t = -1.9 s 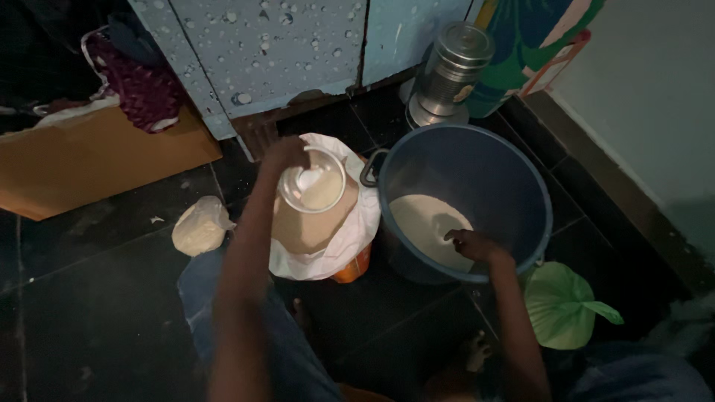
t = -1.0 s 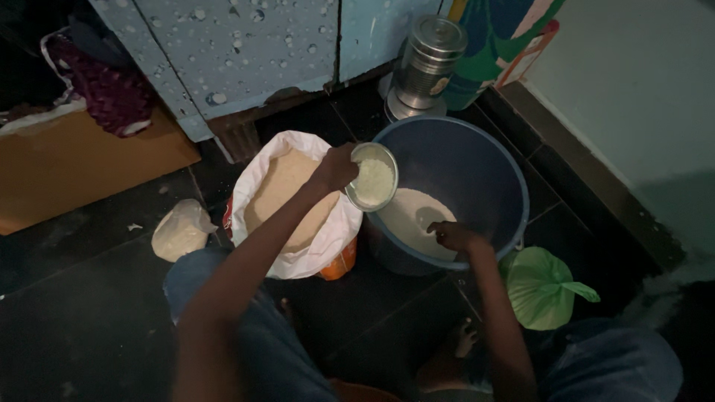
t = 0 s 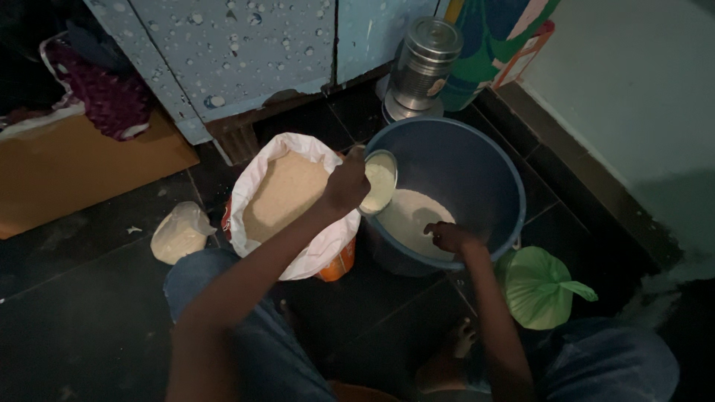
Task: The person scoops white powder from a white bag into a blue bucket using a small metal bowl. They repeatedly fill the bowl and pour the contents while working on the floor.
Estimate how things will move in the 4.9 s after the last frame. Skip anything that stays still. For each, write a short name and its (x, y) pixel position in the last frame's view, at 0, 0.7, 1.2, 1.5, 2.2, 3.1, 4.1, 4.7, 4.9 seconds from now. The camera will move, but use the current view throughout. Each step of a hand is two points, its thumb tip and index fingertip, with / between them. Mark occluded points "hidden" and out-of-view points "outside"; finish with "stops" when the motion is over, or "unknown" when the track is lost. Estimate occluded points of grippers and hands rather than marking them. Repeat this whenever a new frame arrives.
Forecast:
small metal bowl: (377, 182) (383, 187) (388, 189) (393, 188) (400, 191) (365, 169) hidden (309, 228) (305, 230)
left hand: (361, 175)/(362, 153) (369, 184)/(372, 153) (377, 186)/(383, 165) (380, 189)/(386, 170) (392, 196)/(403, 170) (356, 160)/(364, 134) (311, 226)/(311, 221) (331, 219)/(332, 215) (326, 219)/(321, 213)

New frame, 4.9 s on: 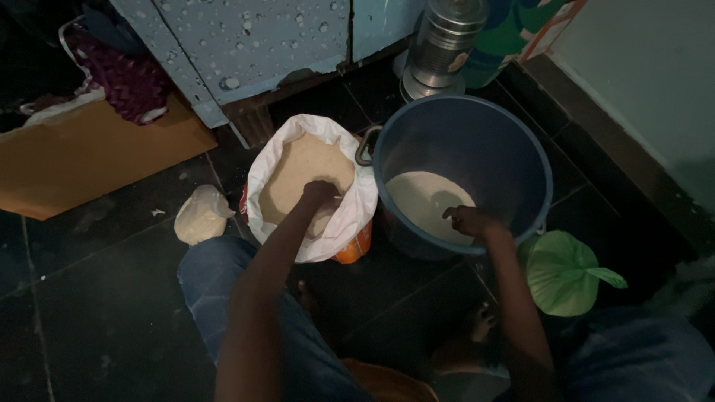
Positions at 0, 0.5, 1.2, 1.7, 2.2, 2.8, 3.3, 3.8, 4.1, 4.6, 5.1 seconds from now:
small metal bowl: (321, 210) (317, 211) (307, 196) (307, 201) (345, 179) (409, 172) (408, 175) (416, 173) (415, 174) (418, 180) (421, 182)
left hand: (341, 199)/(336, 193) (313, 193)/(320, 188) (297, 171)/(298, 170) (299, 173)/(300, 173) (330, 164)/(331, 163) (390, 162)/(401, 147) (387, 165)/(391, 153) (393, 163)/(394, 151) (394, 164)/(395, 151) (398, 175)/(396, 165) (403, 175)/(406, 154)
right hand: (455, 224)/(443, 218) (456, 224)/(443, 218) (456, 223)/(443, 217) (456, 222)/(444, 217) (456, 219)/(441, 215) (452, 212)/(441, 201) (452, 195)/(452, 161) (450, 201)/(445, 170) (442, 216)/(427, 185) (442, 210)/(434, 174) (442, 226)/(420, 197)

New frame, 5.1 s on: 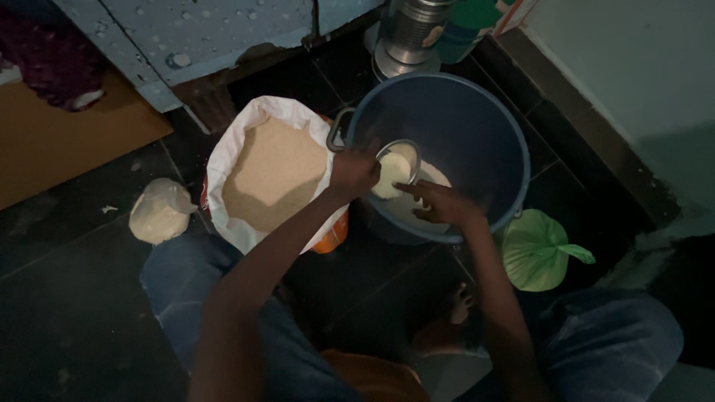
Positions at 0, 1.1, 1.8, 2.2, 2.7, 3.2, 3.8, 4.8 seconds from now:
right hand: (418, 213)/(394, 184) (409, 213)/(379, 194) (411, 188)/(403, 172) (402, 197)/(393, 170) (401, 203)/(390, 182) (398, 198)/(384, 191) (401, 200)/(385, 187) (410, 212)/(395, 204)

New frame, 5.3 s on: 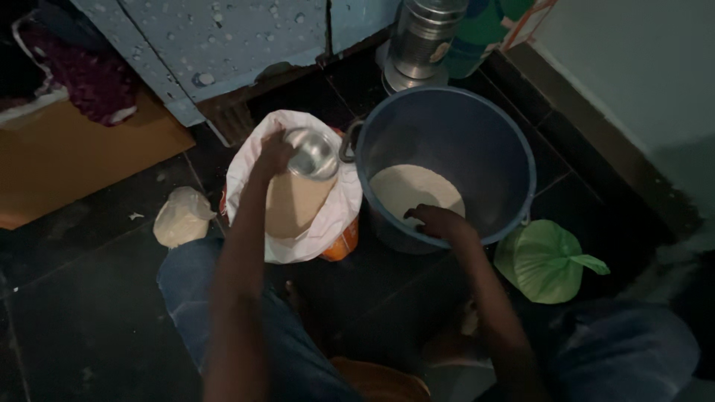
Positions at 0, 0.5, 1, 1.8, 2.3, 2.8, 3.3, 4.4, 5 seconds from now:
small metal bowl: (309, 154) (297, 199) (316, 201) (297, 143) (377, 135) (404, 160) (406, 166) (408, 171) (413, 176)
left hand: (295, 145)/(296, 133) (300, 191)/(295, 185) (312, 183)/(317, 172) (282, 139)/(280, 135) (360, 133)/(365, 116) (380, 155)/(384, 141) (381, 164)/(386, 138) (386, 167)/(392, 142) (397, 183)/(410, 154)
right hand: (422, 231)/(407, 220) (429, 228)/(407, 218) (422, 228)/(408, 217) (426, 228)/(405, 219) (422, 227)/(404, 217) (423, 192)/(425, 159) (421, 194)/(421, 161) (403, 209)/(392, 204) (409, 205)/(398, 189)

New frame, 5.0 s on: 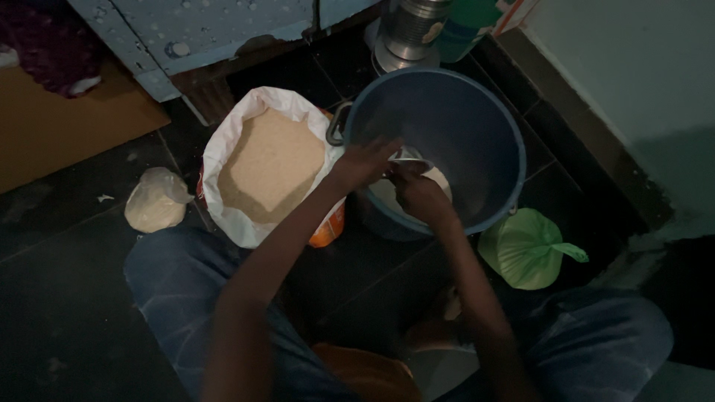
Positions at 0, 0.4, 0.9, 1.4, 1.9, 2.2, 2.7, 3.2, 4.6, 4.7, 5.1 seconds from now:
small metal bowl: (404, 161) (382, 140) (268, 173) (290, 196) (283, 199) (288, 191) (274, 171) (274, 159) (385, 137) (389, 138) (391, 141)
left hand: (388, 169)/(402, 138) (364, 137)/(366, 111) (274, 166)/(252, 153) (294, 195)/(282, 194) (292, 205)/(293, 208) (279, 201)/(284, 201) (258, 185)/(262, 180) (253, 164)/(245, 153) (368, 145)/(362, 116) (369, 143)/(363, 116) (371, 137)/(370, 125)
right hand: (400, 191)/(389, 175) (398, 196)/(391, 181) (401, 199)/(385, 179) (409, 204)/(393, 191) (406, 211)/(393, 198) (405, 208)/(391, 204) (405, 208)/(390, 197) (404, 215)/(394, 204) (418, 156)/(419, 142) (423, 154)/(419, 143) (429, 150)/(425, 141)

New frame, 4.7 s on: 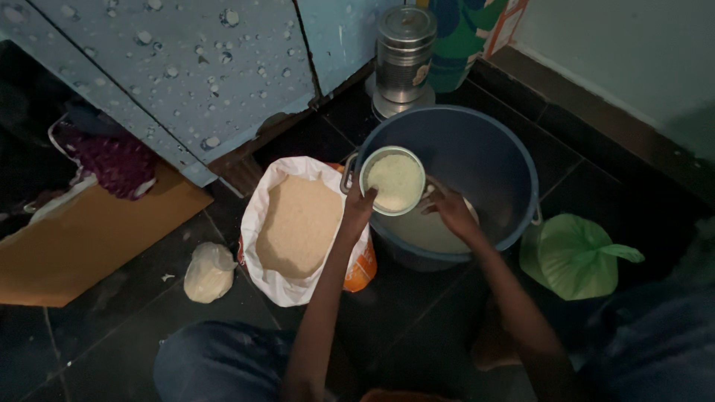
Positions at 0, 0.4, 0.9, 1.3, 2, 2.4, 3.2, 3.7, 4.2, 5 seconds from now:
small metal bowl: (393, 180) (396, 183) (397, 185) (398, 187) (400, 188) (402, 187) (405, 188) (407, 190) (409, 190) (402, 191)
left hand: (376, 188)/(367, 165) (376, 183)/(374, 172) (375, 187)/(371, 170) (377, 185)/(373, 168) (382, 188)/(373, 165) (386, 190)/(375, 166) (390, 195)/(379, 169) (394, 199)/(384, 170) (399, 202)/(391, 169) (382, 207)/(386, 170)
right hand: (428, 188)/(424, 178) (432, 184)/(430, 174) (426, 196)/(429, 175) (425, 194)/(428, 173) (425, 192)/(430, 170) (428, 192)/(431, 173) (431, 190)/(433, 184) (435, 190)/(435, 175) (435, 194)/(437, 183) (436, 195)/(430, 180)

